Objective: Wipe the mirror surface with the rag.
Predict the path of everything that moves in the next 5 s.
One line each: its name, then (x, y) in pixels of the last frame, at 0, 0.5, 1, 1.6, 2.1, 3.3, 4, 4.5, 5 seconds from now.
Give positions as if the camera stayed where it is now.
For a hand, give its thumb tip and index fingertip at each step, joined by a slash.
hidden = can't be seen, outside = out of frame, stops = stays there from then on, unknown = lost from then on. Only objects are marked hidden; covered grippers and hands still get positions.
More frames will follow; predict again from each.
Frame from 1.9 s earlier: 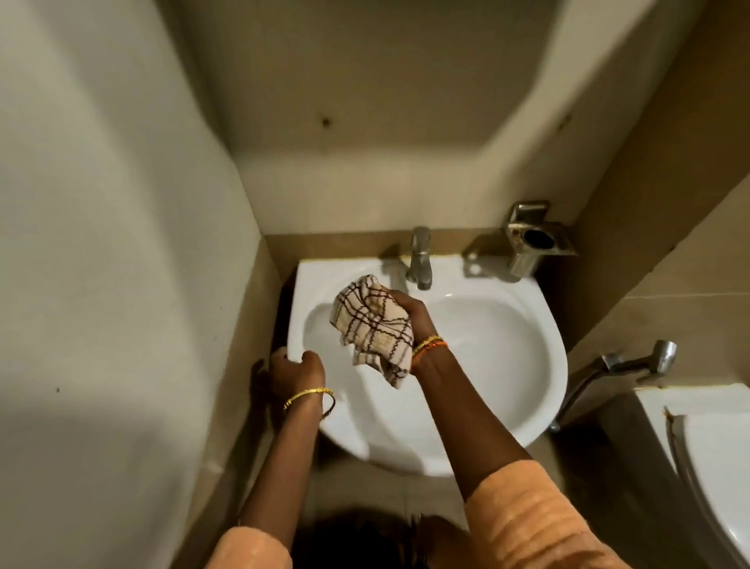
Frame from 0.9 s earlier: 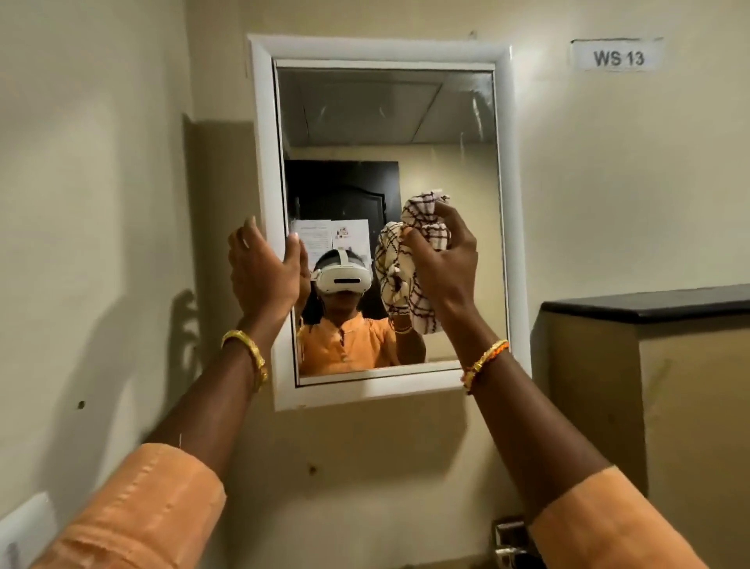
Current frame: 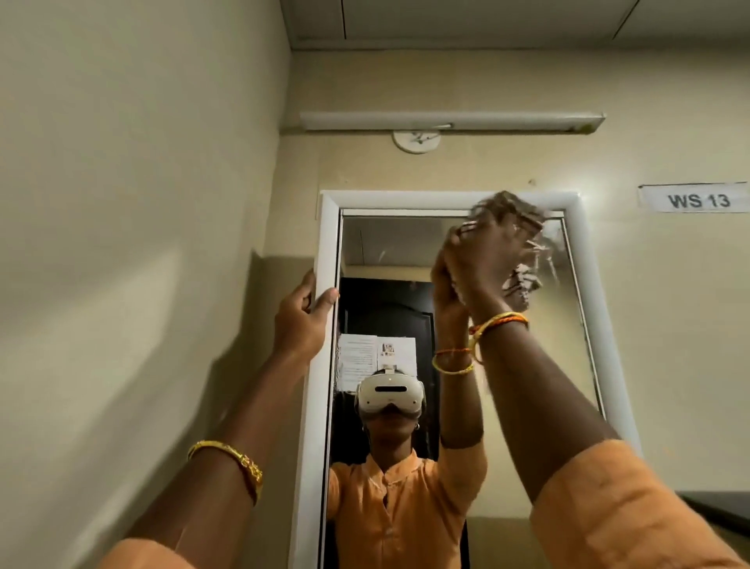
checkered cream rag: (507, 241) (470, 246) (386, 238) (371, 242) (562, 245) (517, 264) (435, 260) (357, 301) (346, 334)
left hand: (334, 287)/(307, 270) (332, 295)/(312, 273) (328, 295)/(312, 270) (330, 296)/(312, 273) (324, 299)/(310, 281) (324, 318)/(310, 306) (323, 326)/(310, 302) (308, 353)/(315, 321) (308, 362)/(319, 343)
right hand: (456, 234)/(478, 219) (418, 253)/(431, 226) (332, 252)/(356, 225) (331, 277)/(336, 242) (517, 231)/(534, 226) (471, 271)/(486, 248) (391, 273)/(409, 247) (313, 339)/(328, 293) (303, 372)/(317, 323)

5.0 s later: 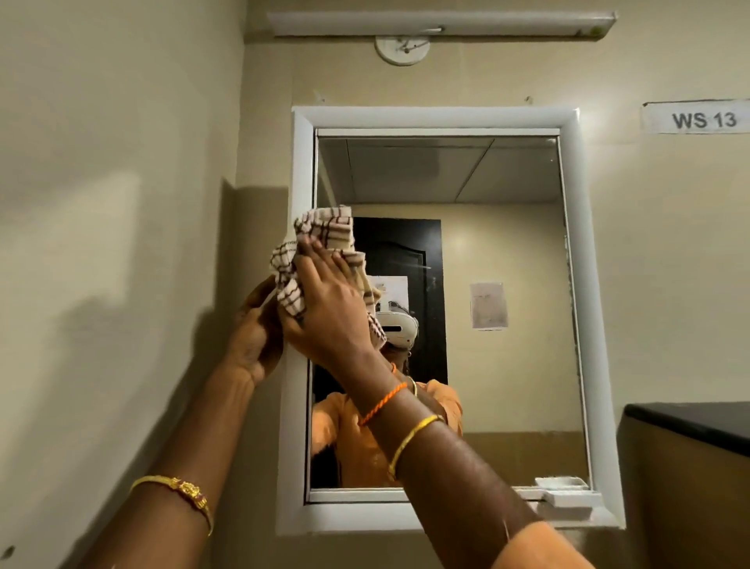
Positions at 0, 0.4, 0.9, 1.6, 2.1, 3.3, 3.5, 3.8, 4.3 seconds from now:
checkered cream rag: (326, 264) (427, 241) (386, 263) (577, 294) (578, 310) (335, 395) (328, 342) (444, 332) (334, 344)
left hand: (289, 294)/(299, 274) (288, 291)/(291, 267) (306, 297)/(282, 264) (295, 313)/(300, 309) (283, 330)/(297, 339) (290, 381)/(313, 374) (289, 384)/(309, 374) (282, 381)/(298, 370) (285, 398)/(299, 374)
right hand: (282, 303)/(295, 254) (391, 267)/(402, 233) (347, 300)/(356, 255) (527, 308)/(544, 273) (529, 329)/(548, 294) (291, 446)/(306, 384) (280, 387)/(301, 331) (397, 359)/(417, 321) (282, 393)/(297, 343)

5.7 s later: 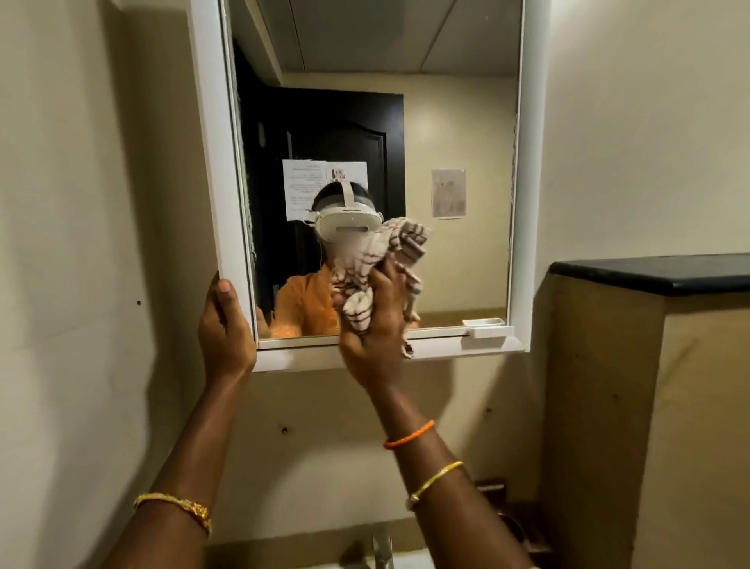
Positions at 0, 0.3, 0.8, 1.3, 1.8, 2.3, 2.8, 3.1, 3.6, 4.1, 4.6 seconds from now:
checkered cream rag: (382, 272) (506, 270) (455, 302) (413, 314) (418, 284) (286, 305) (363, 351) (458, 353) (404, 326) (413, 352) (342, 381)
left hand: (220, 284)/(243, 301) (222, 288)/(239, 306) (220, 290)/(233, 293) (229, 291)/(253, 297) (232, 289)/(241, 278) (220, 294)/(259, 290) (232, 314)/(240, 293) (234, 328)/(244, 311) (235, 331)/(243, 313) (235, 334)/(241, 321) (249, 365)/(253, 367)
right hand: (343, 302)/(364, 264) (454, 278)/(497, 257) (404, 306)/(443, 290) (369, 320)/(405, 300) (366, 275)/(393, 265) (240, 342)/(254, 293) (330, 393)/(325, 344) (415, 384)/(435, 336) (367, 366)/(374, 306) (356, 380)/(387, 316) (341, 366)/(322, 317)

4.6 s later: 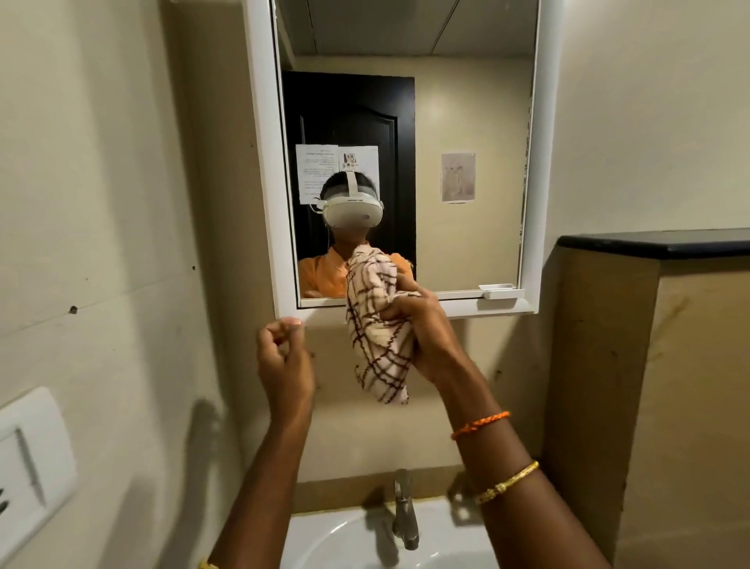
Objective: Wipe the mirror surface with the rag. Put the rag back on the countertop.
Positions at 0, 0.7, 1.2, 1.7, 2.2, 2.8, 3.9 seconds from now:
checkered cream rag: (380, 325) (458, 376) (593, 413) (593, 428) (659, 462) (690, 397) (643, 222)
left hand: (297, 315)/(299, 319) (430, 318)/(428, 309) (563, 323)/(561, 317) (601, 353)/(571, 338) (634, 389)/(565, 366) (670, 370)/(586, 303) (629, 226)/(607, 212)
right hand: (379, 311)/(361, 273) (497, 350)/(485, 367) (671, 404)/(589, 406) (675, 403)/(709, 405) (685, 448)/(660, 420) (719, 352)/(683, 296) (654, 218)/(679, 194)

